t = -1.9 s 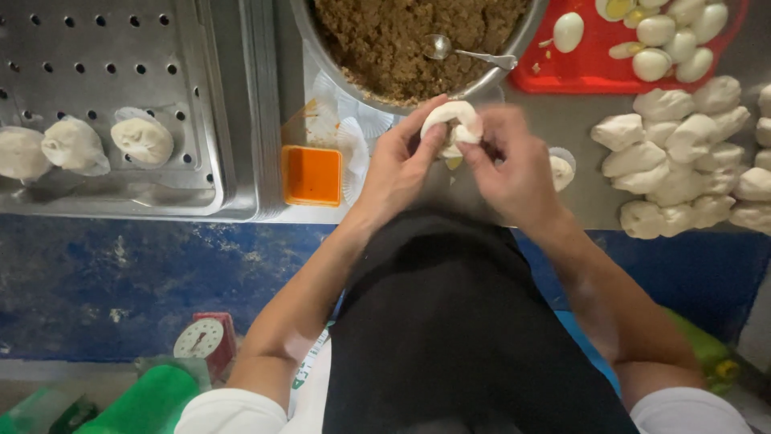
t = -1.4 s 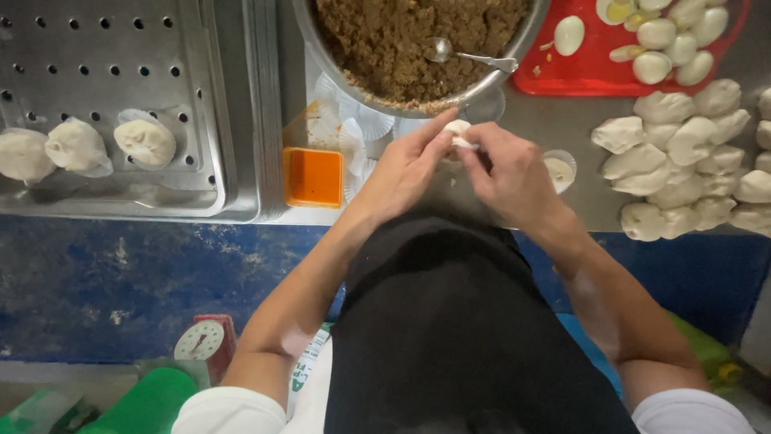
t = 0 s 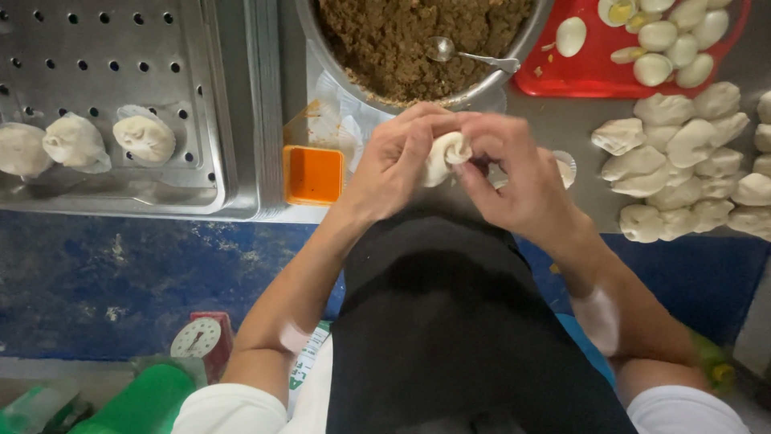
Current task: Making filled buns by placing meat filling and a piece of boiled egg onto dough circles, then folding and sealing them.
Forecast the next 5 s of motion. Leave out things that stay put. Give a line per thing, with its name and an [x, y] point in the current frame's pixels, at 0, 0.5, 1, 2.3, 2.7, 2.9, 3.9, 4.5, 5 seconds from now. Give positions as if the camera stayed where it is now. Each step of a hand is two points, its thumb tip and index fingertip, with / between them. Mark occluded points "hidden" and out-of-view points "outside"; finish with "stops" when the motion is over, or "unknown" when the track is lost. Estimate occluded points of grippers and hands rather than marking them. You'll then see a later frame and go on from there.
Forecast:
pleated white bun: [446, 157] [439, 130] [442, 132] [439, 153] [402, 146] [420, 162] hidden [145, 64] [54, 60]
pleated white bun: [563, 171] [563, 171] [563, 171] [563, 171] [563, 171] [563, 171] [554, 177] [351, 129] [163, 64]
pleated white bun: hidden hidden hidden hidden [503, 189] [505, 193] [515, 212] [314, 149] [26, 60]
left hand: [428, 128]/[470, 122] [398, 105]/[452, 94] [419, 117]/[458, 97] [345, 155]/[359, 143] [368, 131]/[395, 130] [375, 121]/[405, 120] [509, 238]/[507, 228] [66, 54]/[103, 51] outside
right hand: [459, 162]/[468, 143] [462, 135]/[476, 113] [459, 140]/[467, 120] [426, 163]/[427, 135] [397, 156]/[387, 129] [412, 166]/[404, 139] [538, 193]/[570, 160] [319, 165]/[319, 104] [149, 91]/[105, 39]

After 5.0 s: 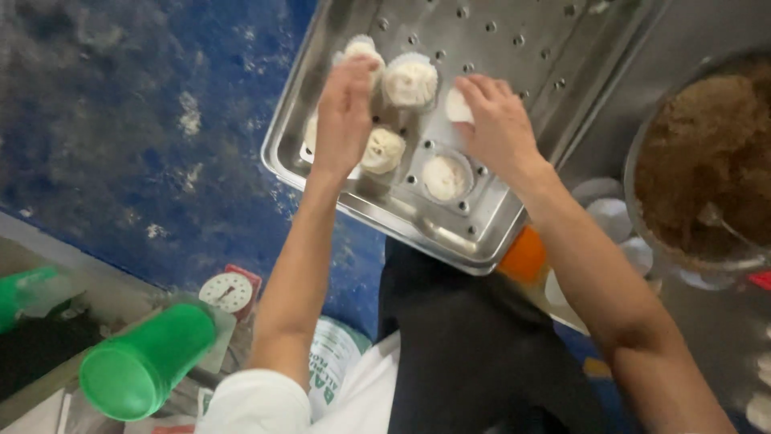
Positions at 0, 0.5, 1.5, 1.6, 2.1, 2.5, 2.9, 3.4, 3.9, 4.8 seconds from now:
pleated white bun: [360, 58] [340, 62] stops
white dough wrapper: outside outside outside outside outside outside outside outside outside [711, 264]
metal spoon: [735, 233] [735, 233] [735, 233] [735, 233] [735, 233] [735, 233] [735, 233] hidden hidden outside
white paper liner: hidden hidden [536, 159] [564, 192] [732, 290] [733, 278] stops
left hand: [358, 71]/[369, 59] [397, 73]/[407, 75] [420, 96]/[429, 98] [437, 103]/[435, 92] [542, 97]/[507, 66] [746, 204]/[729, 161] outside outside outside [660, 267]/[653, 249]
right hand: [454, 129]/[456, 79] [541, 185]/[566, 149] [548, 168]/[546, 156] [583, 201]/[580, 190] [735, 301]/[737, 297] outside outside outside outside [767, 211]/[764, 207]

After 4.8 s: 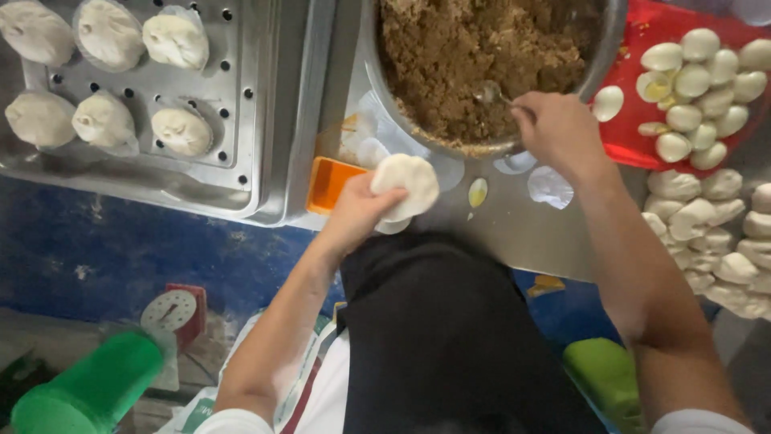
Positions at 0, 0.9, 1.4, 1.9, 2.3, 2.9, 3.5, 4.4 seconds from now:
white dough wrapper: [405, 186] [388, 160] [389, 144] [405, 95] [373, 153] [433, 111] [442, 121] [430, 129]
metal spoon: [506, 102] [463, 98] [452, 131] [472, 113] [457, 134] [492, 123] [481, 136] [485, 104]
scoop of brown meat filling: hidden hidden [432, 123] [410, 92] [378, 155] [432, 108] [429, 116] [419, 129]
left hand: [408, 197]/[412, 180] [383, 152]/[393, 151] [386, 137]/[397, 135] [381, 86]/[402, 79] [364, 135]/[372, 126] [426, 100]/[435, 86] [450, 125]/[437, 94] [410, 115]/[412, 98]
right hand: [516, 115]/[520, 111] [471, 115]/[462, 107] [465, 139]/[456, 141] [490, 154]/[484, 126] [476, 149]/[468, 139] [505, 175]/[508, 146] [503, 179]/[502, 152] [625, 110]/[643, 95]

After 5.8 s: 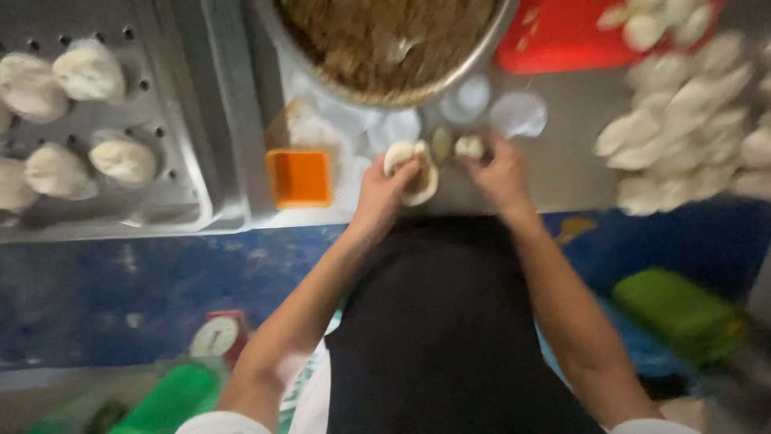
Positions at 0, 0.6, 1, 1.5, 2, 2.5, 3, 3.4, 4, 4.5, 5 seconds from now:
white dough wrapper: [411, 171] [444, 144] [462, 133] [390, 164] [399, 143] [373, 142] [370, 131] [374, 129] [408, 127] [374, 126] [375, 126]
peeled boiled egg: [469, 148] [495, 116] [479, 118] [453, 120] stops
boiled egg wedge: hidden hidden [469, 139] [394, 169] [398, 148] [372, 146] [372, 135] [377, 132] [408, 131] [376, 129] [377, 129]
scoop of brown meat filling: [414, 175] [450, 148] [471, 121] [388, 159] [393, 137] [363, 139] [361, 126] [366, 123] [402, 119] [367, 118] [368, 118]
left hand: [418, 148]/[421, 137] [448, 139]/[446, 129] [450, 120]/[464, 106] [403, 173]/[403, 144] [400, 162]/[402, 123] [378, 155]/[374, 119] [373, 141]/[369, 109] [378, 139]/[375, 108] [407, 139]/[410, 102] [375, 133]/[374, 98] [376, 136]/[375, 101]
right hand: [465, 140]/[478, 119] [495, 128]/[496, 112] [472, 154]/[476, 131] [413, 183]/[411, 165] [465, 134]/[463, 119] [464, 119]/[462, 108] [490, 79]/[485, 71] [485, 61]/[485, 48] [469, 105]/[465, 96] [458, 130]/[472, 123] [459, 142]/[474, 117]

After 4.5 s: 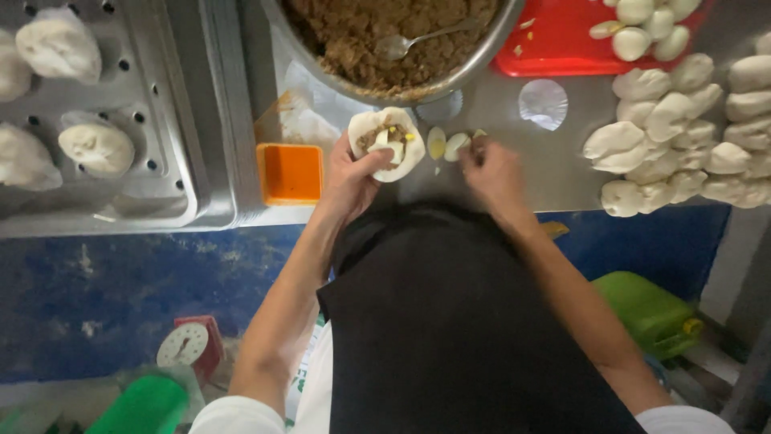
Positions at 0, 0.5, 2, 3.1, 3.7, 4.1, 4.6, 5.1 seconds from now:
white dough wrapper: [385, 143] [385, 143] [411, 142] [435, 172] [434, 173] [431, 158] [439, 135] [446, 131]
boiled egg wedge: [387, 147] [387, 147] [415, 146] [440, 170] hidden hidden hidden hidden
scoop of brown meat filling: [378, 136] [378, 136] [405, 136] [427, 163] [425, 170] hidden hidden hidden
left hand: [387, 151]/[386, 116] [387, 153]/[384, 120] [419, 153]/[410, 112] [442, 181]/[454, 140] [438, 175]/[458, 149] [433, 176]/[440, 104] [435, 137]/[444, 94] [416, 120]/[442, 98]
right hand: [460, 149]/[472, 142] [459, 161]/[474, 137] [447, 152]/[452, 144] [460, 173]/[463, 141] [443, 178]/[446, 155] [449, 170]/[449, 149] [449, 154]/[457, 128] [454, 148]/[465, 121]

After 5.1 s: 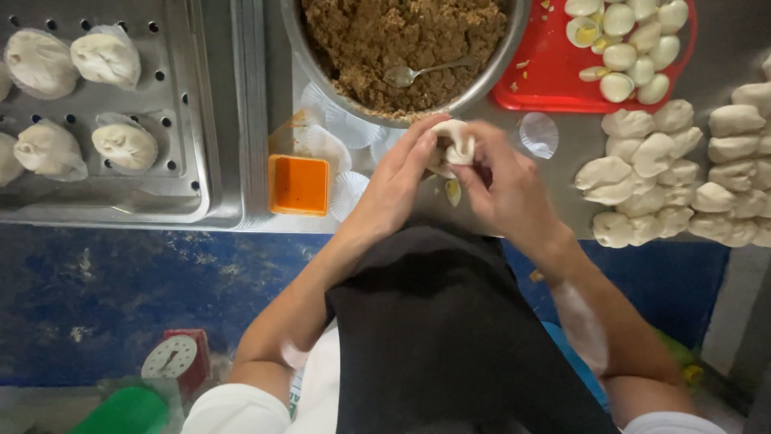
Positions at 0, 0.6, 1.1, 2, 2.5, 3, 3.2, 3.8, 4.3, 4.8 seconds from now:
white dough wrapper: [451, 147] [432, 147] [440, 164] [436, 157] [433, 159] [441, 185] [451, 199] [507, 184] [524, 138] [573, 187]
white paper liner: [537, 135] [537, 135] [537, 135] [537, 135] [537, 135] [537, 135] [537, 135] [537, 135] [511, 154] [527, 204]
left hand: [425, 136]/[448, 119] [399, 185]/[427, 110] [395, 152]/[447, 127] [379, 128]/[455, 119] [397, 134]/[426, 80] [422, 158]/[422, 110] [439, 163]/[459, 145] [459, 159]/[453, 131] [466, 148]/[480, 152] [496, 208]/[496, 203]
right hand: [458, 163]/[468, 139] [458, 164]/[458, 122] [459, 173]/[468, 145] [460, 164]/[473, 141] [451, 172]/[456, 157] [454, 196]/[455, 183] [463, 206]/[466, 197] [495, 196]/[516, 167] [522, 146]/[534, 116] [558, 188]/[588, 171]

